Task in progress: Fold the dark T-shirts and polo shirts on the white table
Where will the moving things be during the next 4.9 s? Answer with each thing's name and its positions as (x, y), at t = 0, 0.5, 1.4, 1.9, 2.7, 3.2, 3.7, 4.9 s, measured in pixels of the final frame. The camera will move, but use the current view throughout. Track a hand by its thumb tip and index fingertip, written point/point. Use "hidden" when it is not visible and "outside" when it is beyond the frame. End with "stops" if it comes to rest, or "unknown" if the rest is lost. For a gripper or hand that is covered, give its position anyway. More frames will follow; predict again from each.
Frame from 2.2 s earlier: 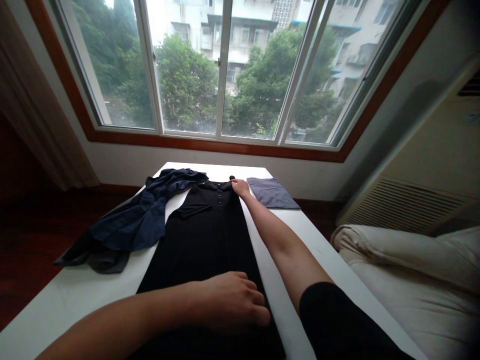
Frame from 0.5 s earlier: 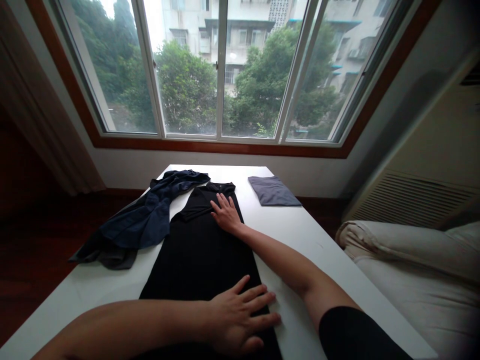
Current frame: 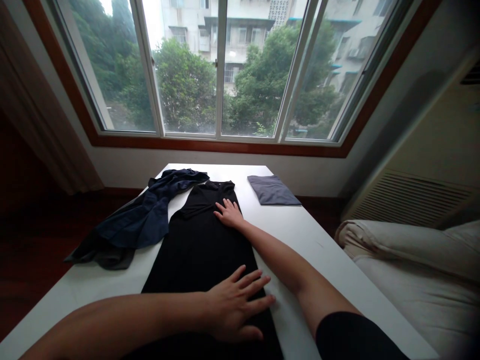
black polo shirt: (206, 250) (218, 249) (229, 241) (232, 237) (246, 241) (246, 240) (243, 241) (239, 240)
left hand: (267, 345)/(279, 302) (281, 337)/(288, 299) (203, 202)/(202, 198) (209, 201)/(209, 198) (226, 195)/(227, 195) (229, 199)/(227, 196) (229, 201)/(227, 199) (227, 196)/(222, 191)
right hand: (214, 213)/(217, 203) (225, 209)/(227, 201) (174, 301)/(167, 281) (185, 289)/(199, 287) (239, 322)/(228, 325) (249, 335)/(249, 342) (244, 304)/(237, 306) (246, 330)/(226, 293)

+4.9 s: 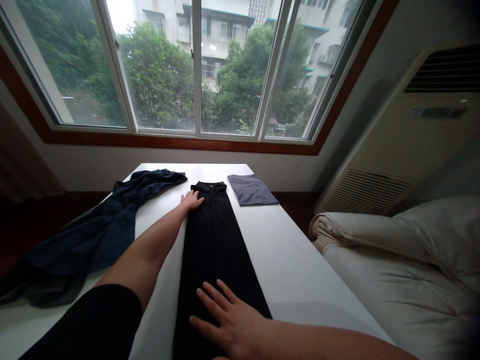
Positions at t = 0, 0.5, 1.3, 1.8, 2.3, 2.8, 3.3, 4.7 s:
left hand: (204, 198)/(199, 193) (200, 198)/(195, 193) (206, 229)/(204, 215) (208, 227)/(204, 213) (206, 217)/(202, 206) (205, 252)/(209, 232) (200, 318)/(216, 281) (176, 330)/(207, 300)
right hand: outside/(189, 321) outside/(184, 344) (207, 320)/(197, 288) (213, 250)/(213, 232) (214, 225)/(214, 215) (214, 246)/(210, 230) (224, 299)/(213, 270) (243, 320)/(222, 293)

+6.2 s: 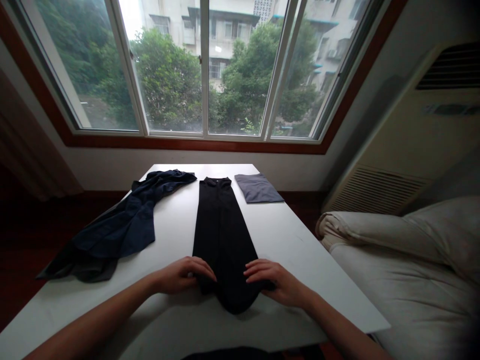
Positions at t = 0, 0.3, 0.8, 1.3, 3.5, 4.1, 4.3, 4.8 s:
left hand: (205, 283)/(217, 284) (199, 301)/(213, 296) (203, 299)/(214, 299) (200, 294)/(215, 290) (204, 193)/(205, 195) (199, 202)/(200, 201) (199, 203)/(199, 203) (204, 206)/(206, 204)
right hand: (257, 294)/(247, 284) (261, 290)/(251, 286) (263, 295)/(253, 291) (261, 295)/(243, 280) (247, 202)/(245, 199) (236, 203)/(237, 203) (235, 204)/(236, 204) (239, 200)/(239, 197)

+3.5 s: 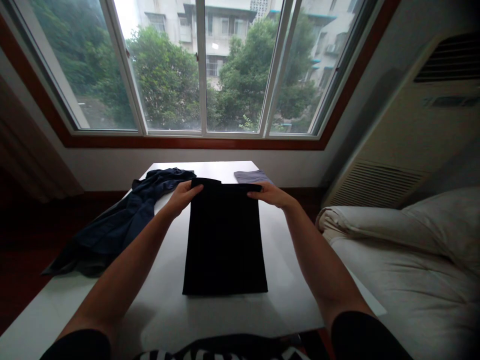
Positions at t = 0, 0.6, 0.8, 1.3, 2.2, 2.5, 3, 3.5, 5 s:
black polo shirt: (225, 236) (222, 233) (221, 233) (223, 231) (222, 231) (222, 231) (219, 230) (224, 219) (220, 206)
left hand: (204, 187)/(205, 189) (199, 198)/(200, 198) (199, 200)/(199, 199) (204, 202)/(206, 200) (213, 208)/(213, 202) (217, 215)/(218, 206) (205, 206)/(204, 199) (222, 218)/(220, 209) (221, 214)/(219, 206)
right hand: (246, 195)/(244, 192) (236, 198)/(236, 198) (235, 200)/(236, 199) (238, 196)/(238, 193) (229, 203)/(231, 195) (222, 209)/(219, 205) (212, 217)/(209, 210) (228, 203)/(228, 197) (224, 202)/(222, 198)

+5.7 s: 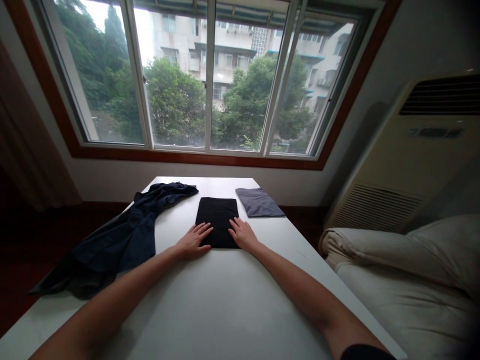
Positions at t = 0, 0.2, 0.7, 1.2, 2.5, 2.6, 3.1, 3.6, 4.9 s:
left hand: (210, 247)/(215, 230) (202, 247)/(212, 231) (199, 240)/(207, 233) (204, 235)/(206, 234) (202, 235)/(206, 232) (200, 235)/(203, 232) (197, 229)/(199, 227) (208, 241)/(209, 238) (205, 244)/(211, 243)
right hand: (230, 230)/(230, 221) (231, 233)/(229, 224) (225, 247)/(217, 237) (224, 241)/(222, 237) (236, 234)/(232, 231) (238, 233)/(234, 231) (236, 234)/(232, 234) (222, 243)/(223, 242) (223, 245)/(217, 239)

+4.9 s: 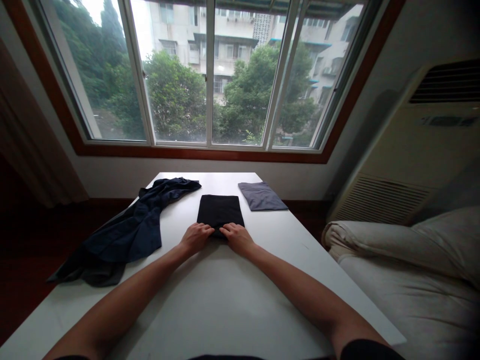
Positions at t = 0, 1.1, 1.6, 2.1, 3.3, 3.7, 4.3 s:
black polo shirt: (220, 214) (247, 220) (262, 158) (265, 195) stops
navy blue polo shirt: (136, 224) (136, 224) (136, 224) (136, 224) (150, 211) (212, 249) (219, 265)
left hand: (209, 236)/(215, 234) (217, 166)/(217, 169) unknown
right hand: (226, 237)/(220, 231) (281, 174)/(277, 173) (288, 139)/(284, 142) (286, 202)/(286, 203) (254, 205)/(255, 200) (249, 203)/(247, 203) (233, 215)/(235, 214)

